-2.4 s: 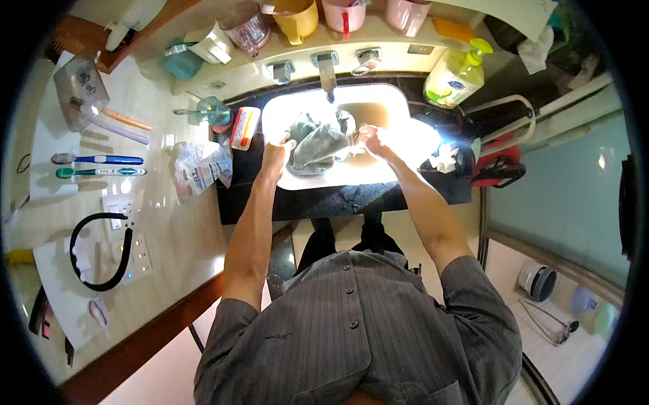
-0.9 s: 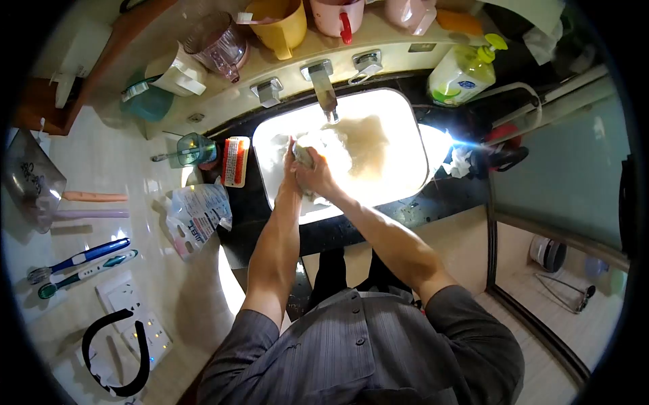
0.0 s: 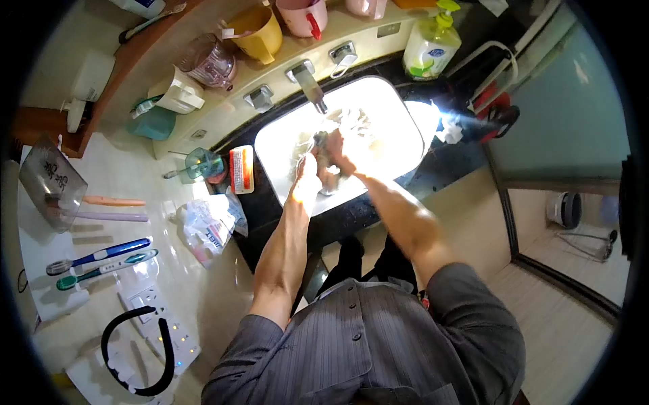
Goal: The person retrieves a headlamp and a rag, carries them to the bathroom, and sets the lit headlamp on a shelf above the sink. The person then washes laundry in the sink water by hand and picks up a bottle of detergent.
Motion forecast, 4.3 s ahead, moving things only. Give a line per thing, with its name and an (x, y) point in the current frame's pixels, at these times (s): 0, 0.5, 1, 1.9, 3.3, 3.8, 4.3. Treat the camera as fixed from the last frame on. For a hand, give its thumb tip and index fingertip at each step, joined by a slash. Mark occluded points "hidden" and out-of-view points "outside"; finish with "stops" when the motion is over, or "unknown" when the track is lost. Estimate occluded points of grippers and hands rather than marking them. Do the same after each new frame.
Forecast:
beige wet cloth: (324, 162) (307, 157) (326, 149) (322, 141) (317, 157) (306, 163) (329, 145)
left hand: (305, 145)/(321, 149) (299, 143)/(307, 142) (303, 134)/(322, 140) (309, 134)/(327, 137) (306, 142)/(327, 138) (296, 148)/(312, 139) (302, 137)/(324, 140)
right hand: (329, 143)/(333, 136) (307, 158)/(308, 150) (327, 142)/(335, 132) (307, 152)/(314, 142) (320, 146)/(327, 137) (301, 171)/(306, 156) (330, 146)/(333, 133)

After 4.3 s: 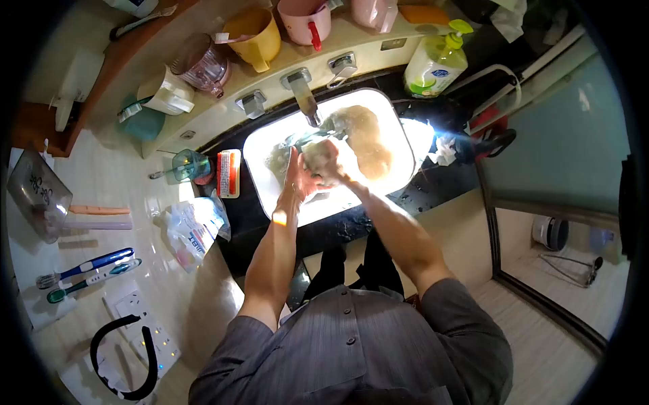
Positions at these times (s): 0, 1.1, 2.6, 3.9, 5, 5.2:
beige wet cloth: (318, 156) (344, 151) (327, 156) (326, 157) (342, 169) (346, 168)
left hand: (292, 146)/(314, 149) (293, 157)/(303, 164) (311, 138)/(317, 136) (311, 142)/(318, 138) (342, 174)/(341, 166) (344, 178)/(344, 173)
right hand: (319, 157)/(323, 144) (361, 148)/(369, 142) (329, 146)/(331, 142) (321, 153)/(326, 151) (321, 178)/(321, 175) (327, 177)/(324, 180)

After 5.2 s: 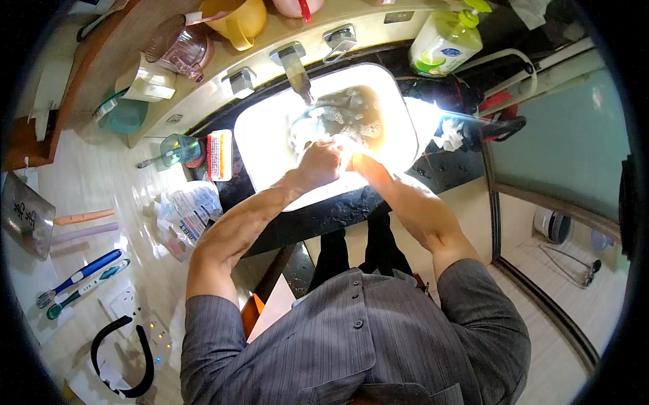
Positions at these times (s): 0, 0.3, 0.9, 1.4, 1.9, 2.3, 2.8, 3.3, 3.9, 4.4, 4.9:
beige wet cloth: (343, 149) (351, 148) (346, 158) (322, 166) (269, 221) stops
black headlamp: (454, 102) (454, 102) (454, 102) (454, 102) (454, 102) (454, 100) (452, 98) (447, 96) (448, 102) (460, 101) (509, 82)
left hand: (340, 161)/(340, 155) (347, 168)/(351, 156) (338, 148)/(348, 159) (284, 172)/(300, 168) (244, 220)/(231, 207) (317, 170)/(311, 151) (371, 171)/(361, 150) (372, 165)/(361, 147) (369, 169)/(360, 157) (378, 158)/(369, 141) (396, 135)/(390, 127)
right hand: (323, 158)/(320, 161) (339, 146)/(334, 147) (348, 158)/(368, 130) (340, 183)/(342, 169) (397, 155)/(400, 146) (472, 114)/(461, 86) (476, 110)/(463, 82) (474, 110)/(452, 82) (465, 121)/(452, 85) (478, 119)/(470, 80) (529, 83)/(524, 61)

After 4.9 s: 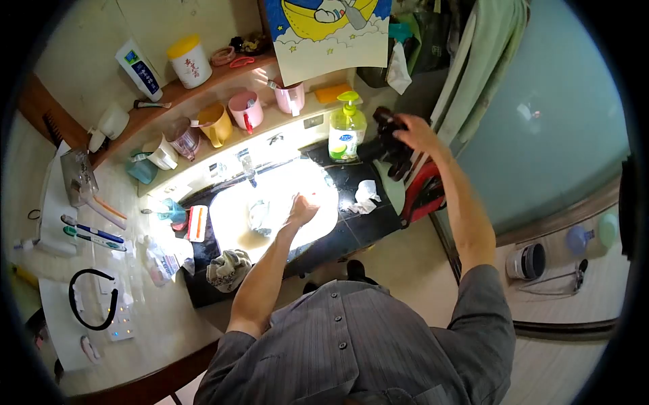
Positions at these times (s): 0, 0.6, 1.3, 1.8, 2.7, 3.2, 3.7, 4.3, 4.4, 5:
black headlamp: (385, 142) (390, 91) (343, 97) (342, 88) (338, 86) (331, 91) (330, 97) (330, 104) (329, 104) (326, 95)
green pump detergent bottle: (346, 132) (349, 133) (361, 149) (353, 144) stops
flat orange scrubber: (332, 93) (332, 93) (332, 93) (332, 93) (338, 95) (324, 128) (322, 148) (326, 147) (328, 145) (325, 141)
left hand: (316, 205)/(313, 201) (359, 131)/(351, 116) (370, 155)/(342, 130) (336, 130)/(341, 117) (340, 99)/(336, 88) (327, 132)/(322, 125) (320, 161)/(315, 157) (322, 162)/(318, 154) (324, 163)/(320, 151) (325, 166)/(315, 149)
right hand: (395, 134)/(393, 120) (408, 84)/(408, 78) (354, 87)/(351, 77) (353, 74)/(350, 68) (349, 71)/(347, 69) (341, 77)/(337, 69) (334, 82)/(333, 71) (333, 88)/(328, 74) (331, 88)/(328, 79) (331, 82)/(328, 69)

